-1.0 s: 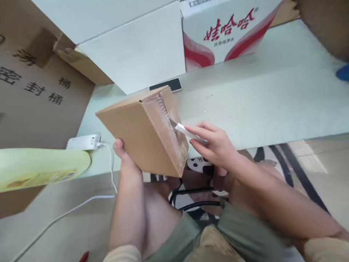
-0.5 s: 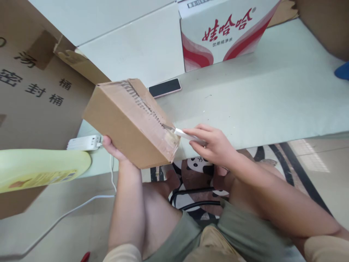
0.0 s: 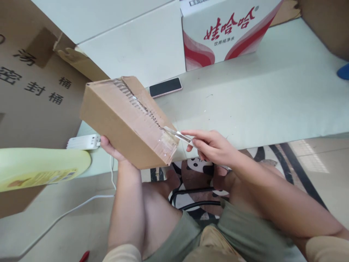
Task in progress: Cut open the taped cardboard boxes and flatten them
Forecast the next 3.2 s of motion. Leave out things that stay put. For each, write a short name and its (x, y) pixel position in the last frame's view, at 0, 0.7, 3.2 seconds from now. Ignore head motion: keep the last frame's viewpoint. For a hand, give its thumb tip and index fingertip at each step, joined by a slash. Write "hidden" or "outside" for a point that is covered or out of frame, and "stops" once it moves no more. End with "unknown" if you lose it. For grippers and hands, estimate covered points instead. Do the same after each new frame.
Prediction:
taped brown cardboard box: (132, 123) (132, 123) (163, 109)
white utility knife: (183, 137) (182, 144) hidden
right hand: (192, 141)/(177, 134) (193, 147)/(175, 141) (191, 134)/(181, 114)

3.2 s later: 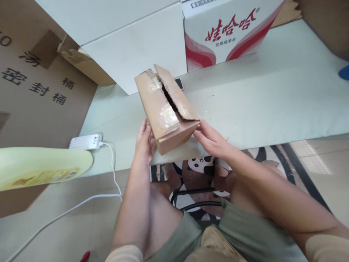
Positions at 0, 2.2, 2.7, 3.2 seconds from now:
taped brown cardboard box: (165, 109) (172, 118) (170, 120) (176, 118)
right hand: (193, 133)/(183, 114) (195, 123)/(204, 107) (194, 124)/(202, 108) (201, 115)/(210, 103)

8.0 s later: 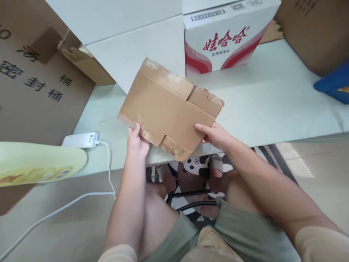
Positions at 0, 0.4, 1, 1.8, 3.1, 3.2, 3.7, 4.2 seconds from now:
taped brown cardboard box: (170, 109) (235, 80) outside hidden hidden hidden hidden hidden
left hand: (138, 122)/(134, 121) (141, 123)/(143, 131) (143, 125)/(144, 124) (142, 124)/(166, 123) (172, 115)/(192, 122) (168, 117)/(185, 123) (167, 119)/(182, 120) (171, 119)/(186, 119)
right hand: (194, 126)/(194, 126) (248, 105)/(252, 110) (327, 30)/(333, 22) (174, 140)/(174, 139) (198, 146)/(200, 152) (203, 147)/(203, 153) (224, 142)/(221, 144) (217, 125)/(217, 128)

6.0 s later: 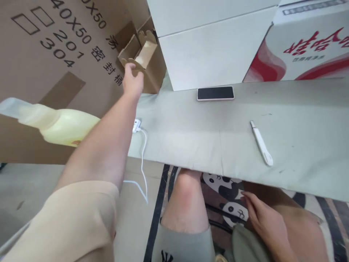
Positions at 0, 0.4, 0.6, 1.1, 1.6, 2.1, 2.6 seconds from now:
brown cardboard box with notched flaps: hidden (145, 61) (148, 67) (199, 136) (225, 153) (251, 179) (243, 175)
right hand: (246, 200)/(241, 197) (243, 196)/(237, 192) (241, 199)/(245, 207) (270, 216)/(266, 204) (272, 239)/(253, 211) outside/(329, 244) unknown

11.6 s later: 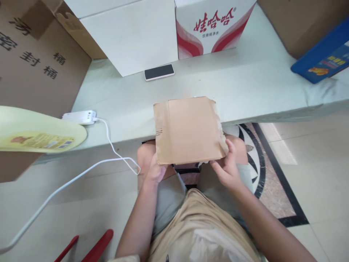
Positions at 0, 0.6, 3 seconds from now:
brown cardboard box with notched flaps: (189, 131) (188, 122) hidden
right hand: (210, 161)/(222, 143) (205, 155)/(206, 146) unknown

